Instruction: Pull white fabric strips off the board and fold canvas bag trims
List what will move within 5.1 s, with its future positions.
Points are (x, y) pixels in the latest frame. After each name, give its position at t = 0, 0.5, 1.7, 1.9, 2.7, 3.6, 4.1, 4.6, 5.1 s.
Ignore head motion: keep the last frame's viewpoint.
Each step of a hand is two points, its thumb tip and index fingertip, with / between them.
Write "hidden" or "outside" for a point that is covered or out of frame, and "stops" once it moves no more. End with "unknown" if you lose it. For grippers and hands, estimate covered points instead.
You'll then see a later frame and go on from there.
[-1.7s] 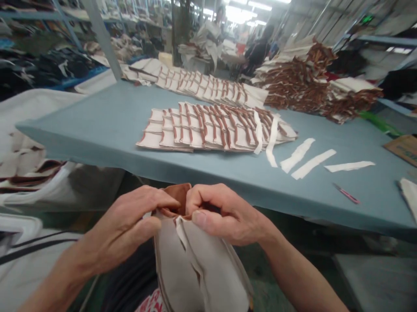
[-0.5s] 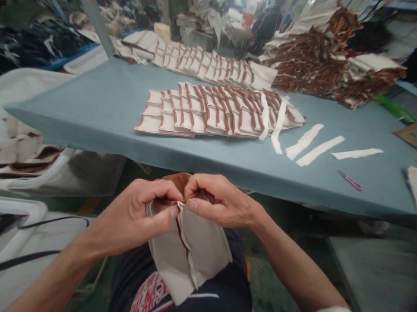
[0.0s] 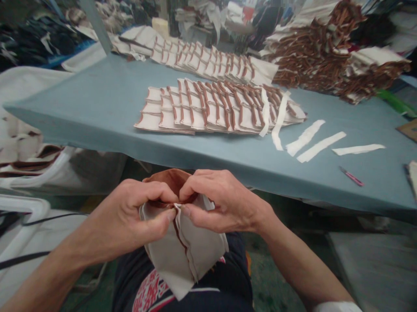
cream canvas bag with brown trim: (184, 238) (182, 241) (200, 234) (190, 238) (176, 234) (176, 241) (169, 243) (203, 247) (189, 245)
left hand: (168, 209)/(171, 220) (168, 199)/(165, 215) (159, 231)/(184, 201) (151, 220)/(172, 209) (170, 219)/(165, 232) (173, 222)/(155, 245) (124, 224)/(131, 228) (167, 204)/(170, 220) (168, 211)/(175, 231)
right hand: (184, 208)/(187, 211) (185, 203)/(186, 205) (175, 203)/(193, 205) (172, 228)/(195, 220) (175, 214)/(186, 221) (182, 228)/(186, 230) (193, 212)/(201, 212) (179, 214)/(197, 212) (167, 228)/(188, 210)

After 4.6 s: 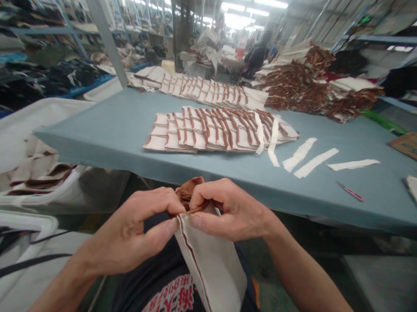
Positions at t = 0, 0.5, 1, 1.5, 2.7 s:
cream canvas bag with brown trim: (207, 256) (194, 255) (190, 255) (194, 258) (189, 258)
left hand: (176, 217)/(178, 232) (176, 223)/(182, 242) (177, 218)/(177, 244) (183, 228)/(180, 245) (178, 228)/(179, 241)
right hand: (187, 224)/(201, 223) (176, 238)/(193, 223) (176, 250)/(191, 227) (180, 251)/(195, 231) (180, 230)/(193, 225)

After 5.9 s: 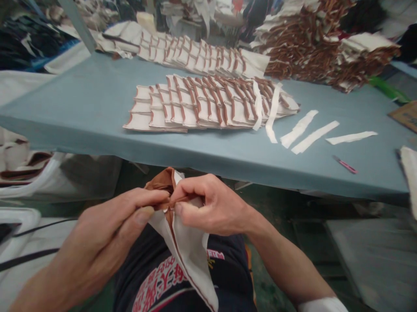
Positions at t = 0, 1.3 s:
right hand: (178, 212)/(175, 220) (170, 221)/(181, 226)

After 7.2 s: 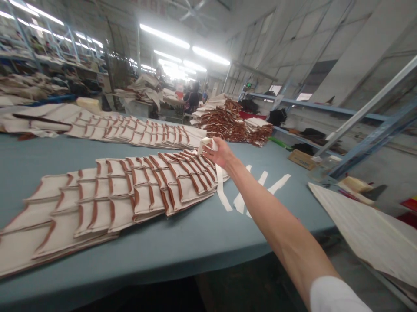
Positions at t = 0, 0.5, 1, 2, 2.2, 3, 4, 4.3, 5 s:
white fabric strip: (205, 145) (186, 133) (165, 219) (165, 216) (166, 214) (166, 208) (167, 207) (167, 203) (165, 210)
thin white fabric strip: hidden hidden hidden hidden hidden hidden (167, 251) (173, 233) (168, 231)
right hand: (210, 134)/(206, 138) (201, 132)/(196, 134) (163, 254)/(161, 266) (167, 256)/(174, 275) (177, 256)/(176, 258) (170, 260)/(167, 275) (171, 248)/(174, 257) (177, 227)/(181, 232) (174, 221)/(178, 227)

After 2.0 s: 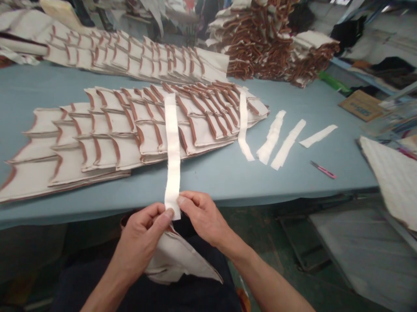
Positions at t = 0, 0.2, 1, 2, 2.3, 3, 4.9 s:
cream canvas bag with brown trim: (173, 256) (173, 256) (175, 255) (178, 247) (175, 250) (176, 234) (194, 226)
white fabric strip: (173, 158) (173, 156) (173, 150) (173, 148) (173, 144) (171, 152) (168, 157)
thin white fabric strip: hidden hidden hidden (177, 193) (182, 176) (177, 173) hidden
left hand: (176, 210)/(165, 229) (173, 205)/(164, 220) (165, 194)/(171, 213) (174, 207)/(168, 224) (169, 210)/(169, 217) (174, 194)/(169, 209) unknown
right hand: (177, 197)/(186, 213) (188, 197)/(188, 198) (180, 200)/(179, 212) (181, 191)/(185, 198) (186, 170)/(192, 176) (182, 163)/(188, 170) unknown

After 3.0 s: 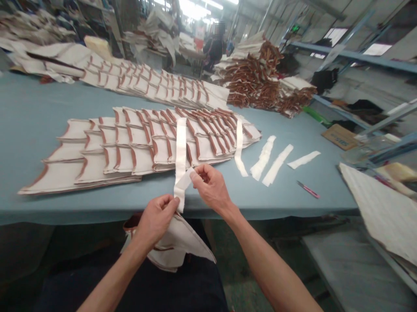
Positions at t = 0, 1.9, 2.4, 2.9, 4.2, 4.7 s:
cream canvas bag with brown trim: (173, 243) (190, 237) (190, 237) (190, 237) outside outside
thin white fabric strip: (184, 180) hidden (161, 53) outside outside outside

